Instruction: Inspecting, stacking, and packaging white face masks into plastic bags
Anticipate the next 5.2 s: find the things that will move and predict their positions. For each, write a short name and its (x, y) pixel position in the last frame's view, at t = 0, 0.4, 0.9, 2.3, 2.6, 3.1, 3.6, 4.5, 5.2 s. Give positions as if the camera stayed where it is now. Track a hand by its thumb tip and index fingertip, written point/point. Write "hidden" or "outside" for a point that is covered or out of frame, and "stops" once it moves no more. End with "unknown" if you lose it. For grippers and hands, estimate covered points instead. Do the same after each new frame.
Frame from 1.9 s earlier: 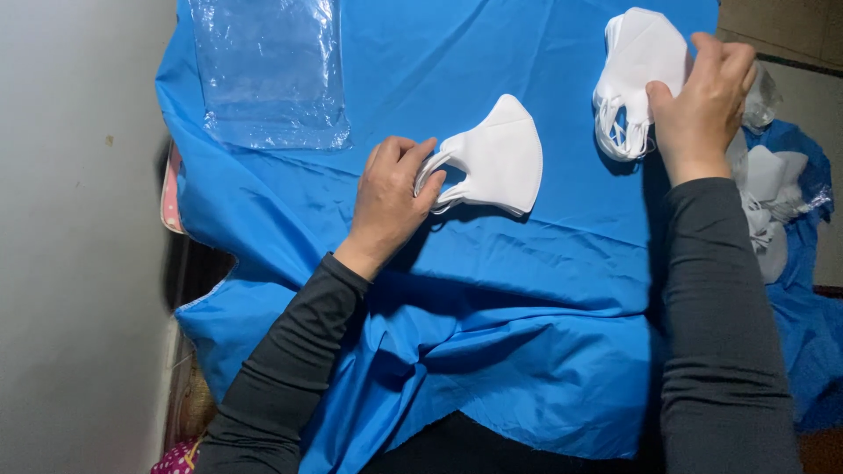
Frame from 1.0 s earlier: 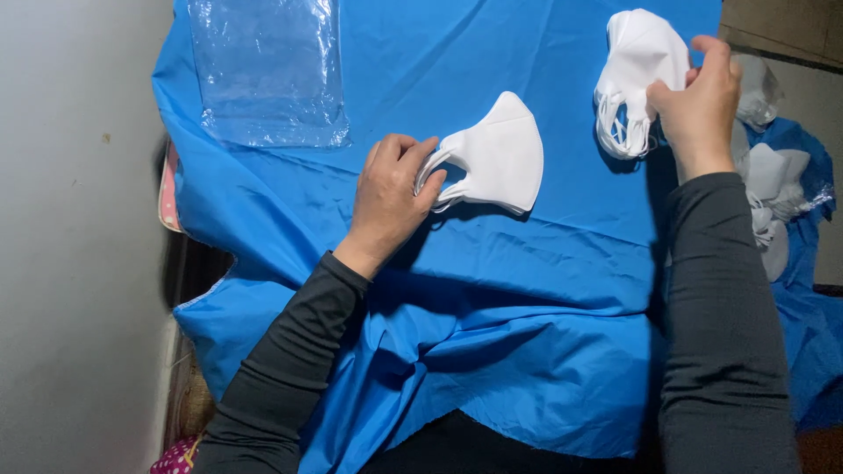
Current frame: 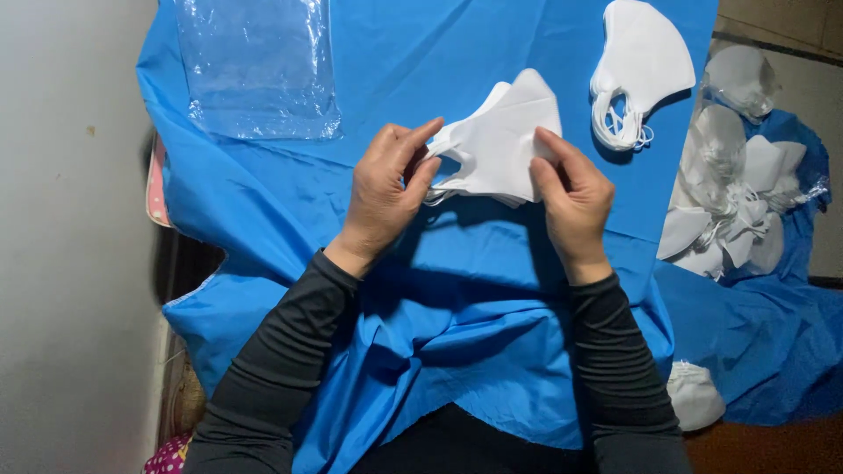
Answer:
white folded face mask: (645, 58) (645, 58) (645, 58) (644, 51) (646, 52) (508, 145) (493, 150) stops
left hand: (436, 157)/(439, 116) (428, 167)/(432, 133) (422, 169)/(428, 141) (433, 165)/(429, 134) (435, 158)/(427, 128) (444, 162)/(442, 113) (435, 167)/(436, 132) stops
right hand: (537, 161)/(545, 130) (522, 161)/(527, 136) (524, 161)/(517, 140) (659, 81)/(700, 42) (704, 65)/(698, 59) (543, 169)/(569, 126) (531, 167)/(538, 136) (579, 142)/(586, 115) (651, 82)/(700, 32)

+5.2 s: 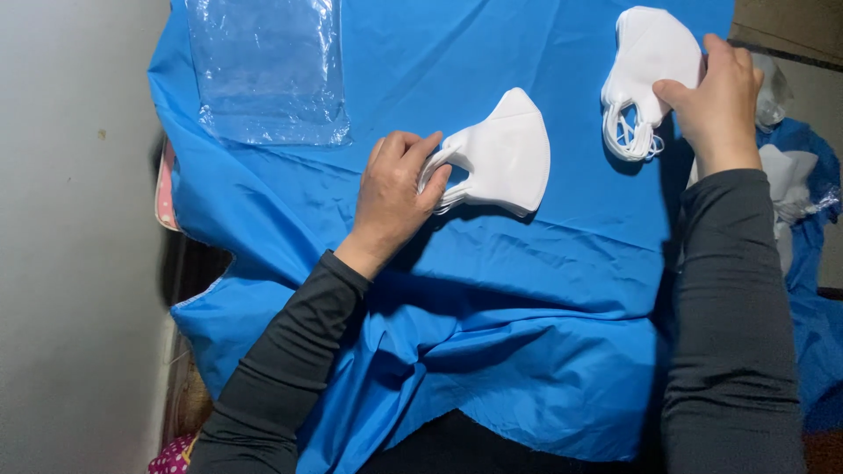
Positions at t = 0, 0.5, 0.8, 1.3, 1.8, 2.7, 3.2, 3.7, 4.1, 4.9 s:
white folded face mask: (655, 59) (654, 57) (653, 58) (616, 129) (515, 146) (503, 153) (506, 152) (506, 152) (506, 152) hidden
white folded face mask: hidden hidden hidden (664, 59) (664, 59) (664, 59) (664, 59) (664, 59) (659, 62) (522, 143)
left hand: (442, 167)/(438, 136) (440, 165)/(438, 134) (442, 166)/(439, 134) (466, 182)/(449, 111) (443, 164)/(445, 119) (432, 174)/(439, 142) (445, 172)/(437, 139) (442, 171)/(436, 138) (444, 169)/(438, 136) (453, 163)/(449, 115)
right hand: (662, 85)/(713, 35) (662, 86)/(708, 43) (668, 86)/(708, 43) (668, 159)/(669, 151) (553, 165)/(572, 128) (537, 167)/(532, 145) (667, 87)/(694, 49) (656, 88)/(702, 42) (698, 69)/(702, 73) (553, 167)/(577, 125)

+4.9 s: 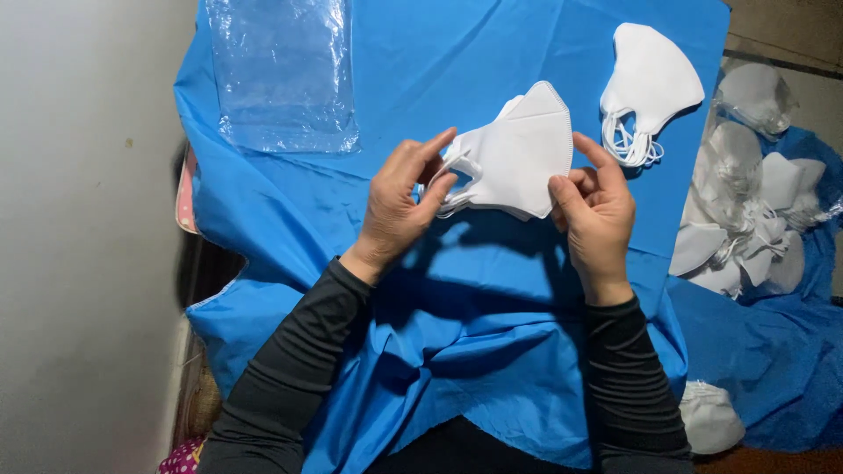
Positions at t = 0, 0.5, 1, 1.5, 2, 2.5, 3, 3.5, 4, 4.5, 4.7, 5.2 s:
white folded face mask: (652, 76) (652, 76) (652, 76) (652, 76) (652, 76) (651, 71) (647, 73) (655, 97) (519, 155) (503, 159) stops
left hand: (455, 174)/(451, 128) (444, 174)/(448, 144) (437, 179)/(445, 150) (443, 178)/(441, 146) (440, 177)/(447, 152) (441, 176)/(445, 150) (442, 177)/(446, 149) (464, 183)/(444, 123) (451, 172)/(452, 131) (442, 176)/(441, 142) (446, 181)/(445, 145) (439, 183)/(441, 150)
right hand: (554, 178)/(576, 138) (545, 175)/(557, 144) (542, 175)/(543, 150) (642, 123)/(654, 100) (659, 103)/(711, 42) (658, 102)/(703, 41) (662, 100)/(696, 40) (707, 115)/(698, 105) (558, 168)/(582, 127) (538, 166)/(536, 148) stops

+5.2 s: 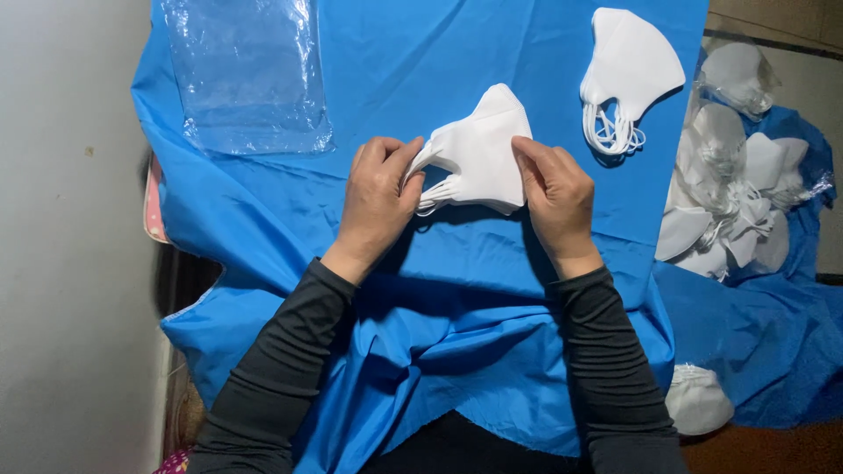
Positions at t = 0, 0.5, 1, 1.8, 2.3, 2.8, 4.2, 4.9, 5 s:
white folded face mask: (632, 62) (632, 62) (632, 62) (639, 68) (507, 146) (487, 147) stops
left hand: (421, 176)/(420, 142) (429, 169)/(419, 138) (429, 168)/(418, 136) (430, 167)/(418, 133) (446, 180)/(442, 127) (424, 162)/(423, 129) (430, 164)/(416, 138) stops
right hand: (519, 154)/(514, 138) (634, 84)/(643, 58) (646, 77)/(684, 19) (694, 90)/(687, 80) (549, 165)/(567, 142) (532, 159)/(540, 132) (635, 75)/(679, 8) (633, 79)/(669, 19) (628, 76)/(672, 12)

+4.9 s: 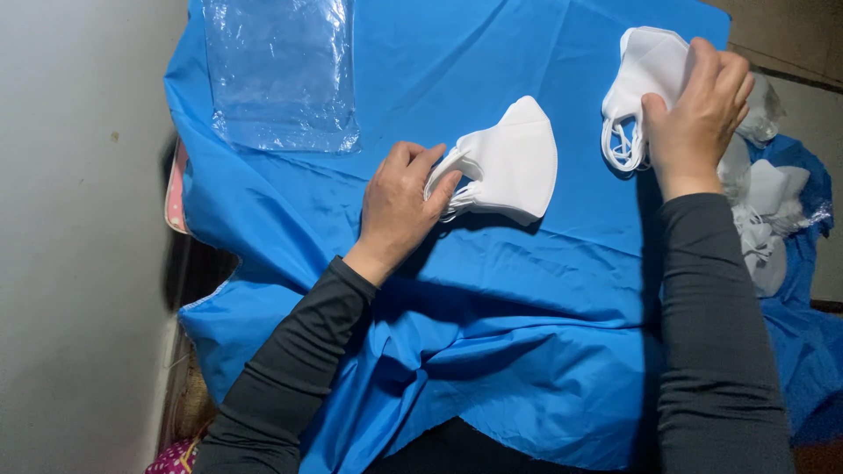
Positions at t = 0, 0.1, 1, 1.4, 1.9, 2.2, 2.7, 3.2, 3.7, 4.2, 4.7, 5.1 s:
white folded face mask: (649, 74) (648, 74) (675, 96) (536, 148) (511, 157) (507, 158) (512, 159) (512, 159) (512, 159) (512, 159) hidden hidden
white folded face mask: hidden hidden (663, 74) (663, 74) (663, 74) (663, 74) (663, 74) (663, 74) (662, 74) (699, 88) (543, 155) (519, 159)
left hand: (455, 175)/(442, 148) (454, 174)/(441, 148) (460, 169)/(439, 122) (463, 173)/(452, 117) (444, 174)/(449, 136) (440, 179)/(453, 145) (453, 178)/(445, 139) (450, 179)/(445, 143) (450, 179)/(446, 142) (463, 178)/(442, 130) (462, 177)/(459, 126) (446, 168)/(452, 132)
right hand: (655, 102)/(696, 48) (650, 99)/(701, 42) (716, 105)/(712, 84) (576, 158)/(599, 126) (544, 160)/(551, 140) (541, 162)/(541, 145) (618, 132)/(623, 114) (663, 105)/(712, 45) (665, 101)/(714, 41) (726, 108)/(721, 85) (564, 176)/(597, 124) (546, 171)/(571, 130)

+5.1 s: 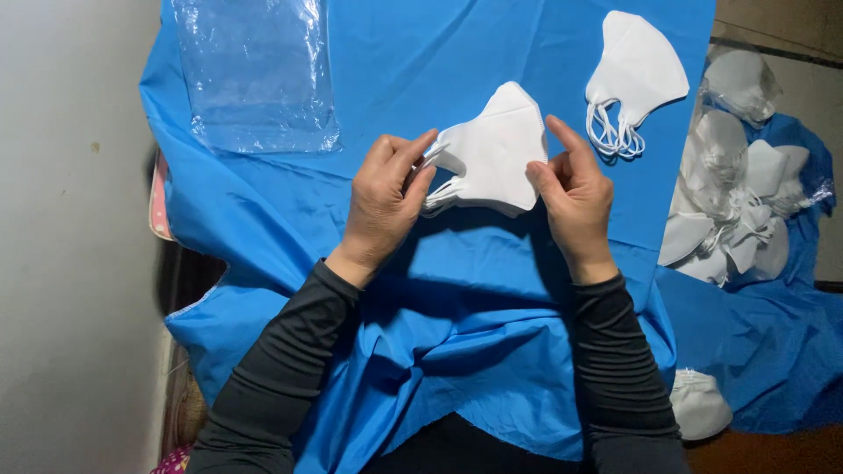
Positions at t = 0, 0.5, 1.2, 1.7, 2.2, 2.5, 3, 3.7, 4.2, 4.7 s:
white folded face mask: (639, 65) (639, 65) (639, 65) (639, 65) (640, 66) (641, 75) (502, 145) (487, 151) (487, 153) (494, 148)
left hand: (431, 164)/(434, 128) (426, 178)/(435, 144) (438, 177)/(426, 137) (438, 175)/(425, 136) (438, 174)/(426, 134) (447, 173)/(424, 115) (438, 168)/(426, 114) (433, 169)/(429, 135) (431, 178)/(429, 142) (436, 176)/(426, 137)
right hand: (534, 162)/(556, 119) (527, 161)/(530, 135) (645, 95)/(665, 63) (635, 93)/(686, 23) (684, 63)/(681, 59) (710, 94)/(697, 79) (547, 158)/(562, 116) (526, 150)/(523, 133) (526, 150)/(520, 135) (581, 123)/(588, 101)

